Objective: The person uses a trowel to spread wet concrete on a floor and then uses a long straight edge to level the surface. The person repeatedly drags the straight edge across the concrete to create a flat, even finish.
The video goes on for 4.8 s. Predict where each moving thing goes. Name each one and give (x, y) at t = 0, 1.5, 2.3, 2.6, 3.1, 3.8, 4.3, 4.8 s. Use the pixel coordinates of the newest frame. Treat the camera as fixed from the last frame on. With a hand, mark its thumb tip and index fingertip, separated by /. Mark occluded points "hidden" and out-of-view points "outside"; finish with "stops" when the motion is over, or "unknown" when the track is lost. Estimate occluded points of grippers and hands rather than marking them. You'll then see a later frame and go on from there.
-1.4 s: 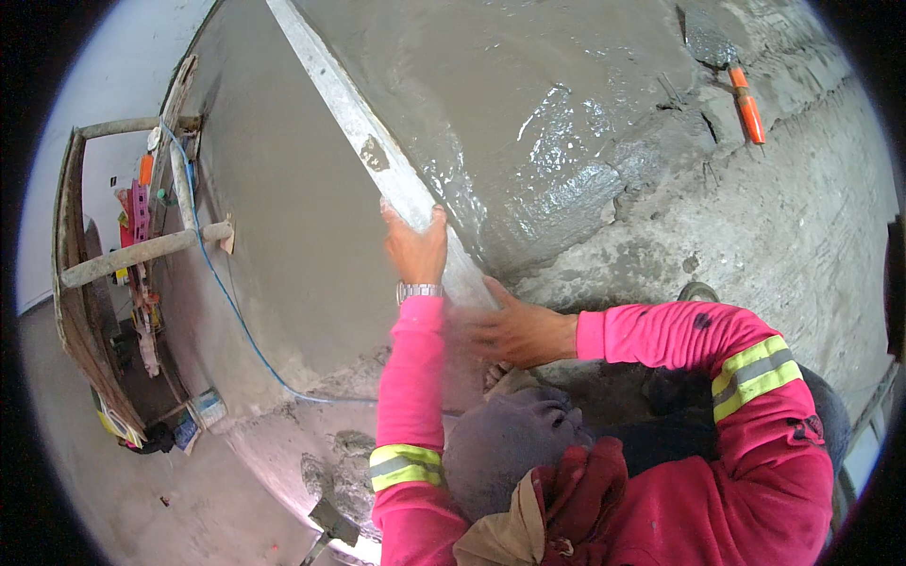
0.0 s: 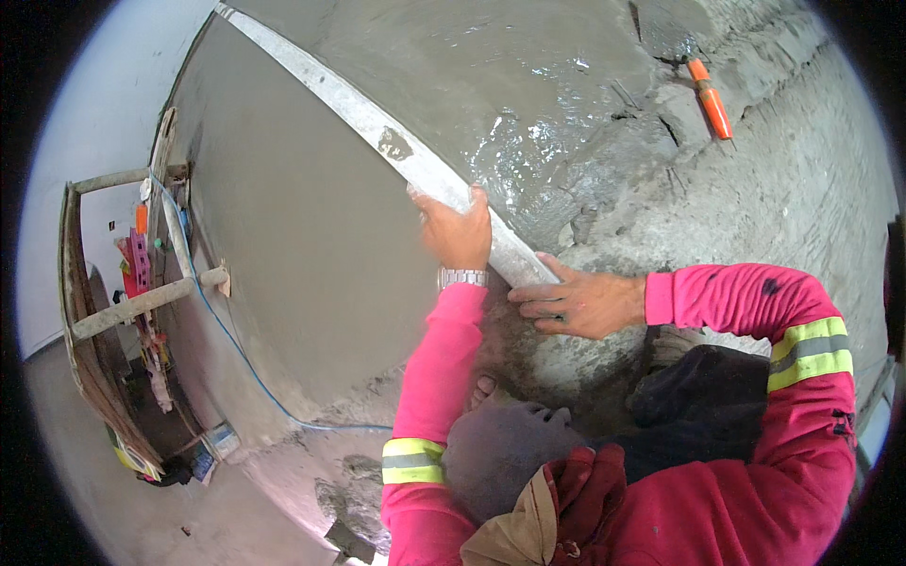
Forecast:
long metal straight edge: (408, 156) (341, 216) (357, 207) stops
trowel with orange handle: (691, 61) (682, 40) (619, 292) (683, 201) (696, 174) (701, 230) (753, 157) (732, 149)
left hand: (474, 188)/(410, 193) (397, 251)/(350, 242) (408, 242)/(358, 232) (406, 243)/(356, 234) stops
right hand: (564, 331)/(540, 323) (676, 50)/(688, 61) (642, 286)/(656, 275) (682, 215)/(696, 220) (707, 181)/(718, 192) (725, 227)/(734, 231) (752, 159)/(762, 182) (734, 157)/(739, 176)

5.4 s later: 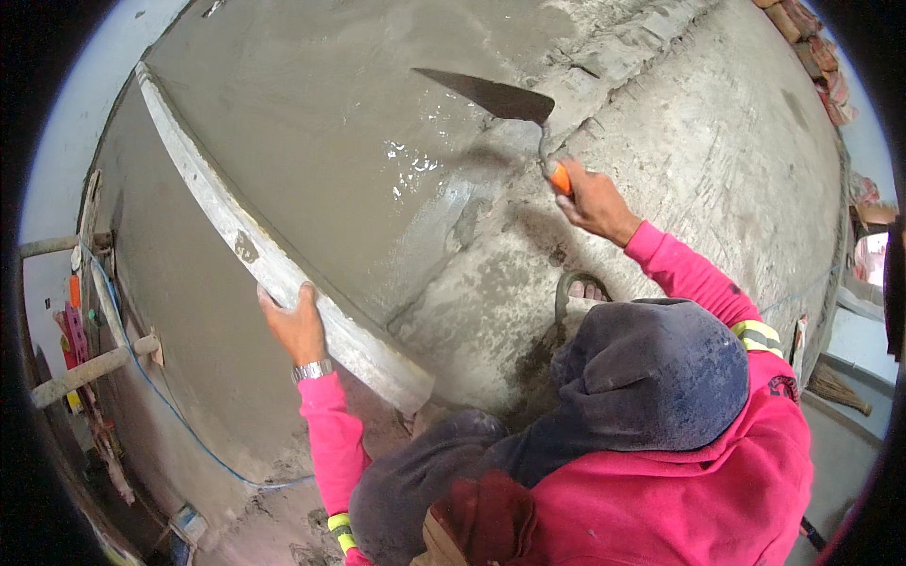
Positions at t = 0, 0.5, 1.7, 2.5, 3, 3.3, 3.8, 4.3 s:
trowel with orange handle: (539, 130) (518, 141) (512, 161) (545, 157) (558, 170) (552, 183) (582, 139) (535, 176)
right hand: (561, 195)/(561, 162) (547, 202)/(544, 169) (553, 212)/(545, 188) (582, 214)/(577, 193) (596, 216)/(591, 198) (596, 225)/(591, 209) (602, 197)/(598, 171) (580, 238)/(571, 209)

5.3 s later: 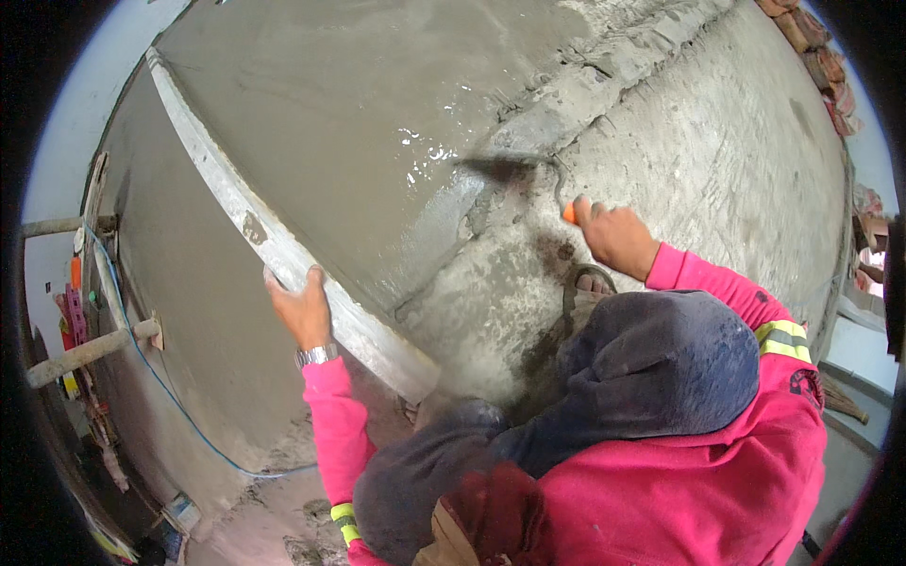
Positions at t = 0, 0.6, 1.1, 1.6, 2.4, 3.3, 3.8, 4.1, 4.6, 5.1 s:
long metal straight edge: (268, 241) (264, 241) (268, 239) (273, 237) (266, 245) (259, 259) (255, 250) (256, 253) stops
trowel with orange handle: (552, 167) (546, 217) (572, 184) (664, 103) (641, 83) (654, 162) stops
left hand: (312, 268)/(271, 262) (311, 272)/(271, 264) (311, 269)/(271, 263) (312, 270)/(272, 262) (312, 276)/(270, 267) (304, 286)/(266, 282) (302, 277)/(257, 275) (300, 280)/(255, 282) stops
right hand: (592, 233)/(589, 217) (590, 255)/(580, 234) (597, 225)/(594, 209) (654, 155)/(656, 137) (650, 104)/(649, 110) (438, 315)/(404, 291) (404, 399)/(370, 396) (386, 402)/(366, 400) (372, 408)/(364, 404) (375, 411)/(367, 403)

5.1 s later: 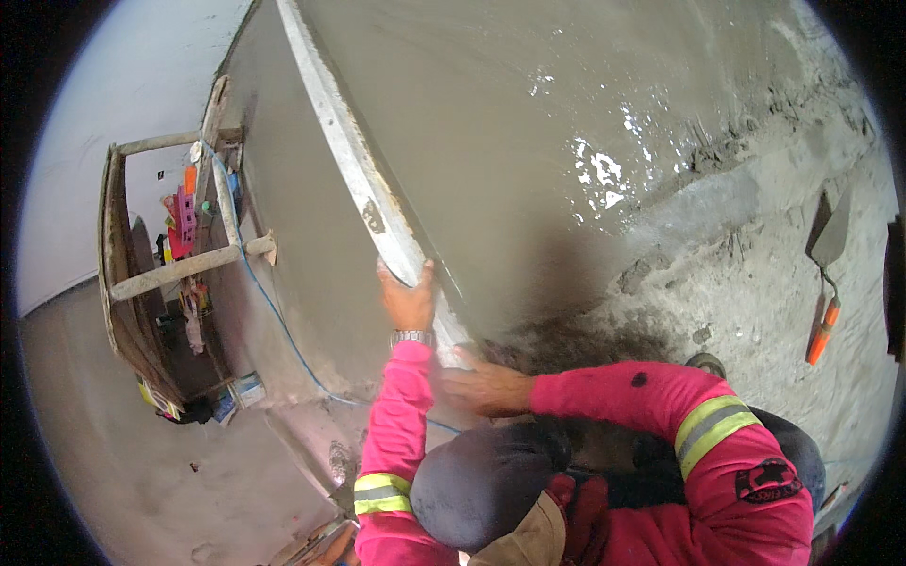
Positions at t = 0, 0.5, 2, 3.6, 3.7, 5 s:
long metal straight edge: (385, 226) (374, 233) (320, 294) (296, 304) (296, 305) (286, 282)
left hand: (429, 265)/(385, 254) (412, 276)/(382, 264) (351, 322)/(328, 316) (318, 328)/(292, 328) (319, 331)/(293, 330) (312, 311)/(283, 301)
right hand: (463, 406)/(459, 395) (465, 402)/(448, 396) (413, 415)/(400, 416) (520, 430)/(503, 423) stops

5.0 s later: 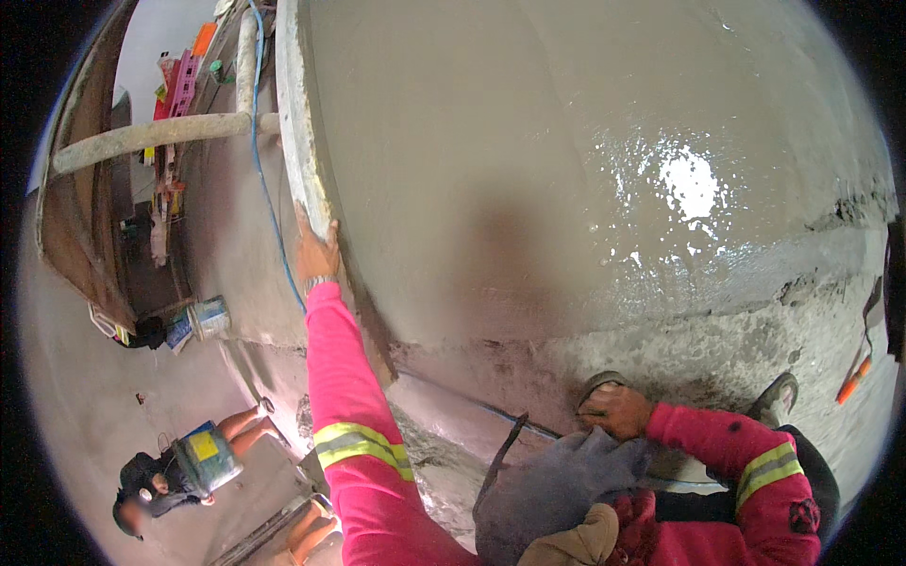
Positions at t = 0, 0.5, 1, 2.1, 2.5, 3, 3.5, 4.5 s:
long metal straight edge: (307, 177) (317, 178) (325, 182) (324, 163) (339, 174) (345, 171) (352, 167) (371, 158)
left hand: (335, 225)/(295, 203) (343, 222)/(303, 198) (355, 226)/(312, 201) (358, 218)/(314, 193) (371, 234)/(328, 205) (378, 224)/(333, 194) (388, 213)/(340, 186) (404, 204)/(353, 175)

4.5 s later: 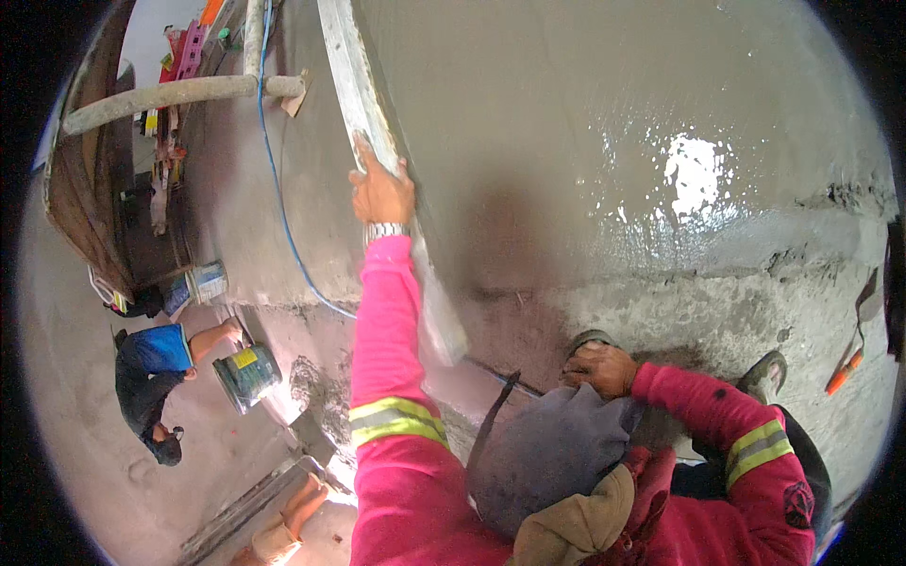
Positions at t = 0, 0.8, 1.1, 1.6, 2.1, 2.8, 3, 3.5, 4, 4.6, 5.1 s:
long metal straight edge: (368, 120) (346, 87) (356, 86) (352, 83) (351, 78) (366, 74) (357, 74) (371, 71) (384, 67) (389, 32) (417, 50)
left hand: (399, 164)/(350, 136) (378, 140)/(333, 110) (388, 142)/(345, 107) (386, 147)/(341, 110) (387, 136)/(344, 102) (396, 137)/(354, 97) (388, 137)/(346, 99) (404, 134)/(360, 93) (415, 133)/(373, 88) (418, 99)/(376, 55) (449, 119)/(407, 70)

